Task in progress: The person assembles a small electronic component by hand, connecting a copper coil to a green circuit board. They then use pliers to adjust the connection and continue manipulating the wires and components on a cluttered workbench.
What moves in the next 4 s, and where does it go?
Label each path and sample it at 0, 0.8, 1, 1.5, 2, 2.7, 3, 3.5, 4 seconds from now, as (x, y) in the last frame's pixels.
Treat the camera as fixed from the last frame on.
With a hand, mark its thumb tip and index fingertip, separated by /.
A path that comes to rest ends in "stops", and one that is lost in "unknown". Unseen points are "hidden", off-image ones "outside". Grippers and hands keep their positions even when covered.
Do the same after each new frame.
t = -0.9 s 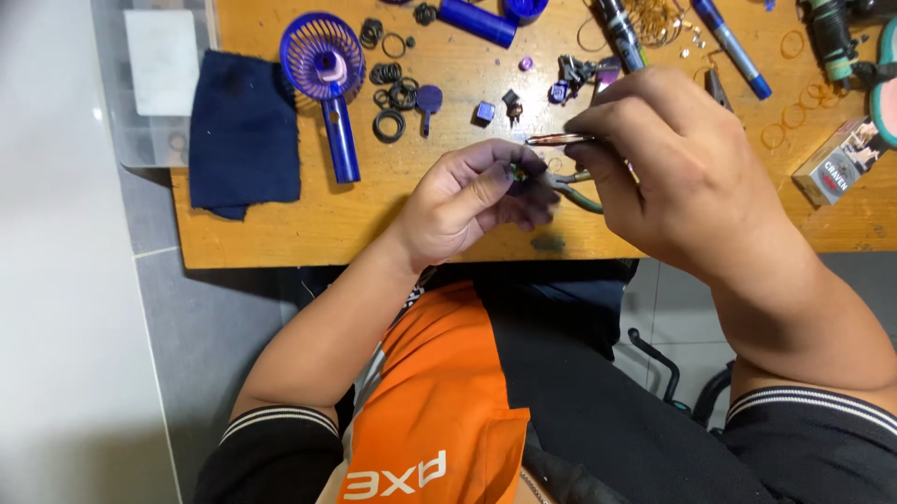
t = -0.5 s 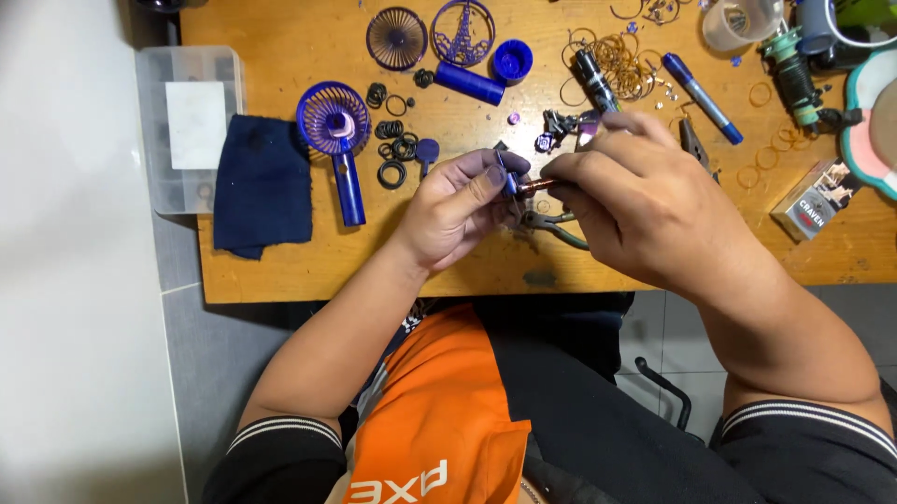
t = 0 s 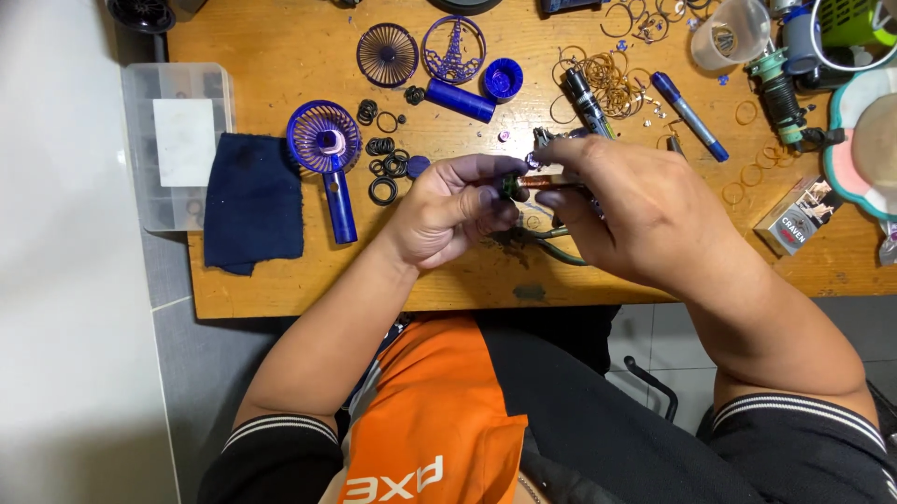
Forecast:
slim copper-colored rod tool: (547, 181) (527, 176) (535, 183) (530, 185) (523, 184) (528, 187) (533, 185) (535, 192) (540, 192)
left hand: (493, 196)/(512, 167) (488, 184)/(502, 164) (497, 206)/(497, 182) (488, 187)/(505, 162) (486, 181)/(502, 150) (490, 190)/(486, 147) (492, 192)/(493, 171) (493, 178)/(490, 159) (495, 195)/(524, 163)
right hand: (560, 182)/(546, 162) (551, 174)/(522, 146) (551, 184)/(543, 165) (548, 188)/(521, 157) (542, 176)/(541, 163) (548, 190)/(534, 171) (548, 189)/(536, 166) (551, 190)/(555, 182) (555, 195)/(545, 170)

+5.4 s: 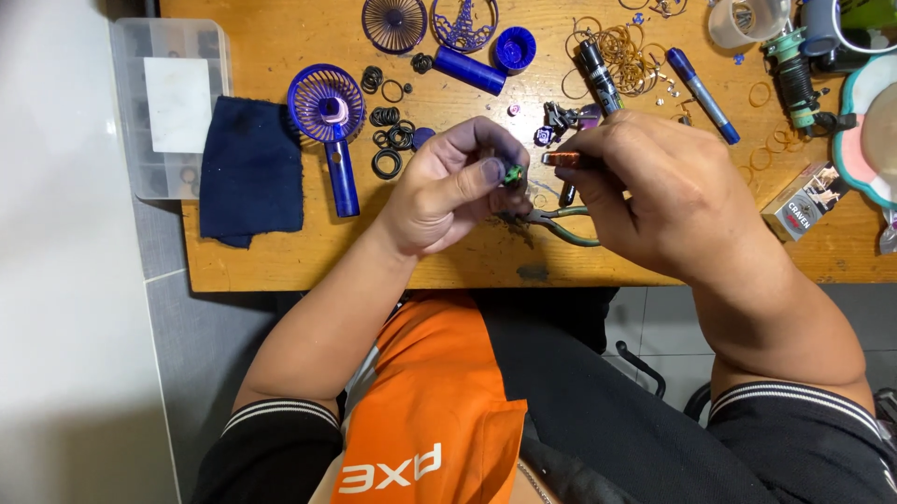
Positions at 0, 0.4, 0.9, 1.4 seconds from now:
small green and black component: (513, 175) (506, 211) (500, 181) hidden
slim copper-colored rod tool: (568, 160) (535, 171) (579, 172) (592, 163)
left hand: (501, 170)/(509, 152) (496, 210)/(516, 153) (456, 199)/(462, 157) (539, 174)/(541, 172)
right hand: (572, 159)/(574, 147) (567, 172)/(565, 166) (620, 153)/(593, 120) (602, 153)/(604, 116)

